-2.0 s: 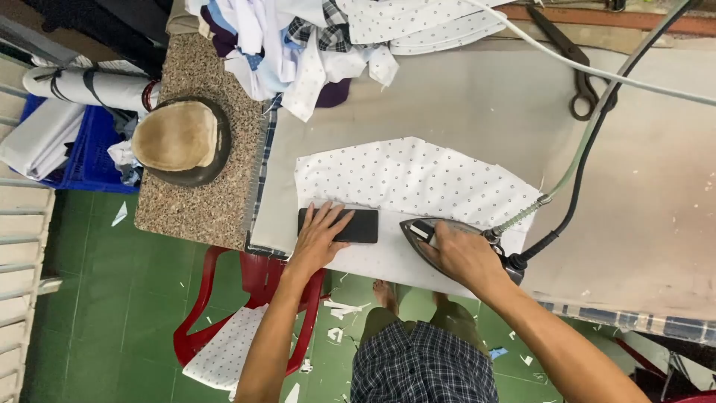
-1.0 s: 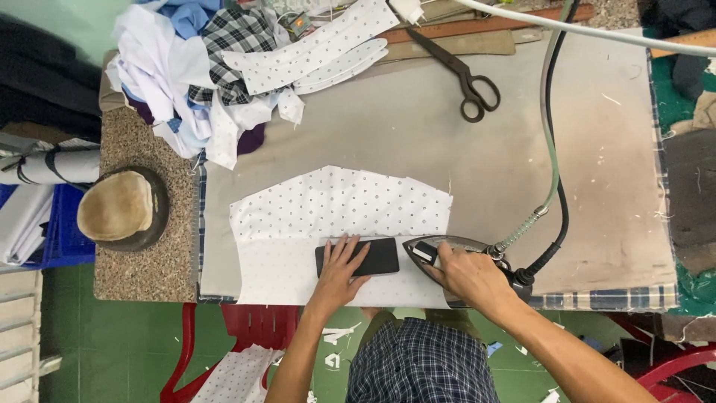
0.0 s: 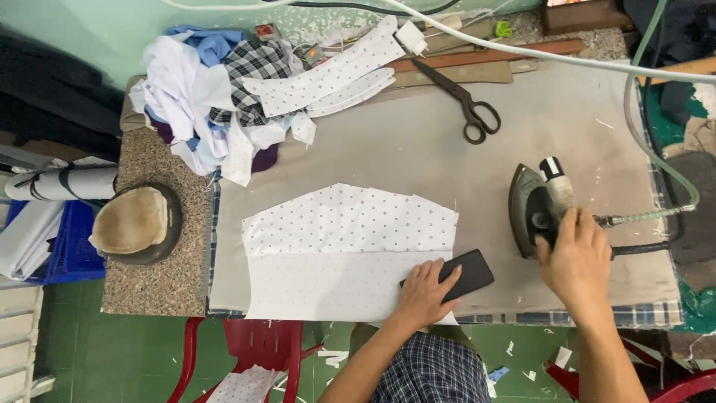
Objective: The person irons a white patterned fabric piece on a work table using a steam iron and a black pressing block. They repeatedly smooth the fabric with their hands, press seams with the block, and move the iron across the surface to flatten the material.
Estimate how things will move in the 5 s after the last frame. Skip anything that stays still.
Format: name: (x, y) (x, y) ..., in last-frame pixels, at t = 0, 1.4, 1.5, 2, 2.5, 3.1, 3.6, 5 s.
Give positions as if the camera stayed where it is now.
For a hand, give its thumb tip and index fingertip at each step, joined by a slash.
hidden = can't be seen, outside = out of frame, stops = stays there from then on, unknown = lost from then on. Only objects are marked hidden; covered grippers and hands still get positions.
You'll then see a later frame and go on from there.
black pressing block: (452, 279) (209, 272) stops
white patterned shirt panel with yoke: (350, 253) (350, 253) (350, 253) (350, 253) (350, 253) (366, 258) (362, 262) (362, 264)
left hand: (459, 299)/(458, 268) (320, 281)/(295, 257) (315, 279)/(287, 258) (317, 271)/(284, 254) (303, 279)/(274, 261) (281, 270)/(251, 257) (227, 292)/(217, 277) (293, 264)/(273, 246)
right hand: (538, 240)/(574, 209) (408, 296)/(431, 264) (400, 294)/(424, 262) (402, 286)/(423, 256) (414, 305)/(434, 275) (357, 195)/(360, 192) (362, 343)/(375, 335) (396, 267)/(403, 246)

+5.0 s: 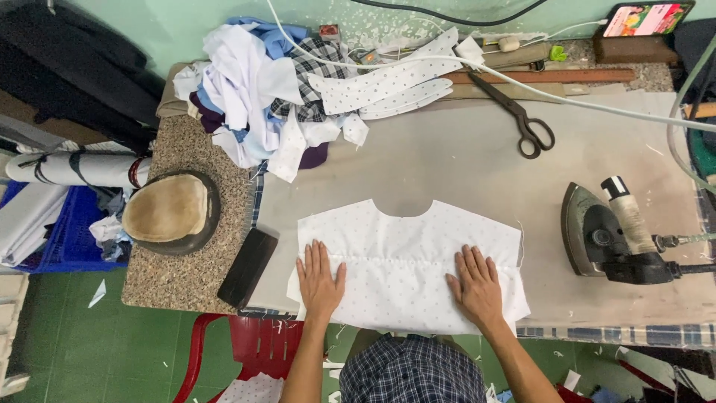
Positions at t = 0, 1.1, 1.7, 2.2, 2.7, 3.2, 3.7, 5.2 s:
steam iron: (607, 234) (608, 233) (608, 230) (605, 230) (606, 232) (523, 276) (503, 279) (497, 274)
left hand: (344, 264)/(323, 245) (347, 266)/(325, 246) (501, 296)/(477, 265) (391, 282)/(366, 263) (516, 315)/(496, 281) (416, 284)/(394, 267) (420, 284)/(397, 258) (361, 272)/(346, 253)
right hand: (448, 274)/(456, 253) (608, 251)/(641, 230) (598, 253)/(633, 230) (603, 261)/(632, 231) (611, 205)/(621, 206) (505, 280)/(502, 254) (473, 283)/(475, 259) (485, 293)/(481, 264)

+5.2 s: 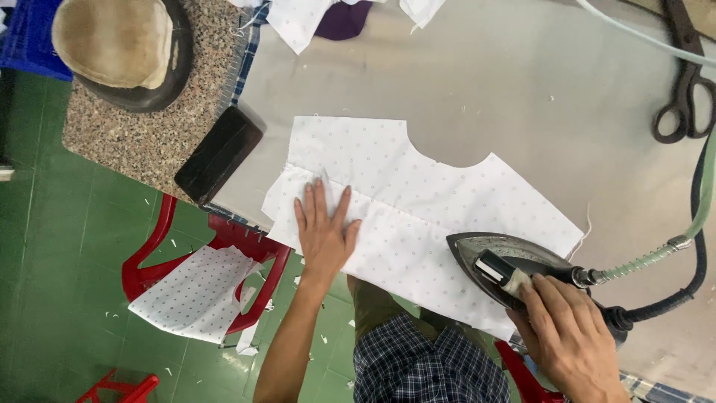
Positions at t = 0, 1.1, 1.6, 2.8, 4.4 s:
steam iron: (530, 284) (517, 296) (475, 270) (502, 287) (503, 298)
left hand: (359, 219)/(347, 186) (318, 201)/(307, 170) (318, 200)/(303, 167) (268, 199)/(238, 178) outside
right hand: (508, 313)/(525, 283) (493, 291)/(508, 255) (441, 266)/(460, 236) (468, 282)/(491, 262) (474, 298)/(477, 258)

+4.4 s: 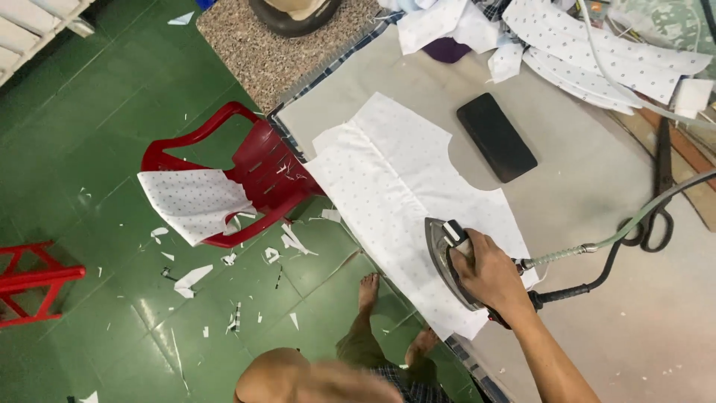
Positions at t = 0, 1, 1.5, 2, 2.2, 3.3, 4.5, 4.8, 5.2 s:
steam iron: (470, 266) (471, 251) (457, 234) (433, 203) (431, 199) (450, 235) (407, 176) (396, 164) (395, 163)
left hand: outside/(409, 388) (364, 144)/(362, 126) (356, 141)/(358, 122) (356, 141)/(356, 122) (353, 135)/(356, 121) (352, 136)/(357, 121) (347, 135)/(350, 121) stops
right hand: (451, 253)/(464, 234) (451, 247)/(465, 222) (437, 229)/(463, 230) (413, 197)/(439, 194) (408, 190)/(435, 188) (429, 230)/(454, 219) (394, 167)/(418, 163) (385, 154)/(408, 149) (379, 151)/(404, 147)

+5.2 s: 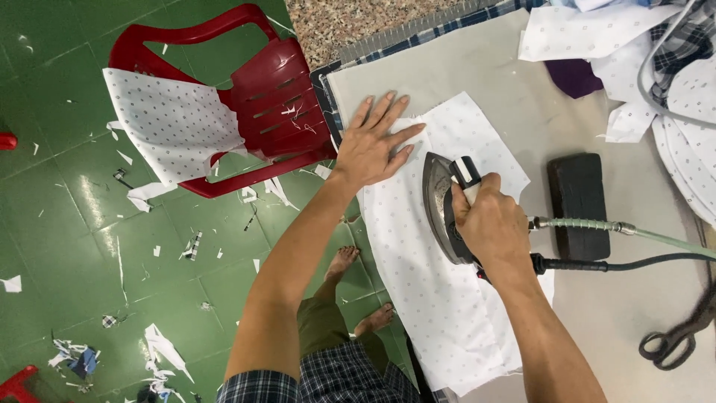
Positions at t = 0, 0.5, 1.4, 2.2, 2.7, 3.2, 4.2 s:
steam iron: (467, 213) (464, 219) (449, 167) (456, 187) (456, 195) (444, 176) (430, 120)
black pressing block: (578, 207) (578, 207) (578, 207) (578, 207) (581, 290) (460, 289) (452, 238)
left hand: (414, 145)/(423, 127) (413, 145)/(424, 127) (391, 181)/(376, 138) (562, 323)/(568, 276) (670, 294)/(650, 254) (465, 296)/(465, 306) (443, 262)/(477, 254)
right hand: (454, 191)/(483, 195) (452, 200)/(484, 202) (433, 143)/(468, 146) (433, 154)/(456, 159) (436, 166)/(457, 161) (417, 147)/(447, 150) (403, 89)/(434, 90)

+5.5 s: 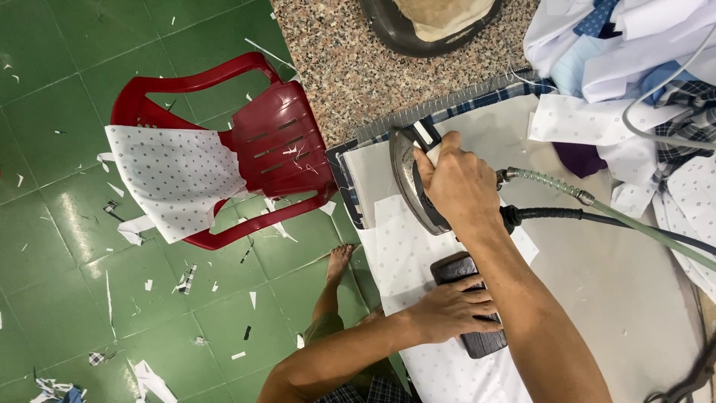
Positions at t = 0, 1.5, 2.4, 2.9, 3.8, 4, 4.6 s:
steam iron: (442, 186) (576, 339) (487, 335) (496, 385) outside outside outside
black pressing block: (470, 305) (463, 203) (419, 195) (419, 212) stops
left hand: (462, 318)/(501, 328) (462, 237)/(501, 214) (409, 224)/(457, 216) outside outside stops
right hand: (417, 152)/(455, 138) (549, 315)/(585, 316) (467, 307)/(484, 311) (475, 355)/(500, 360) (491, 388)/(511, 388) (493, 393)/(512, 393) (494, 394)/(519, 394)

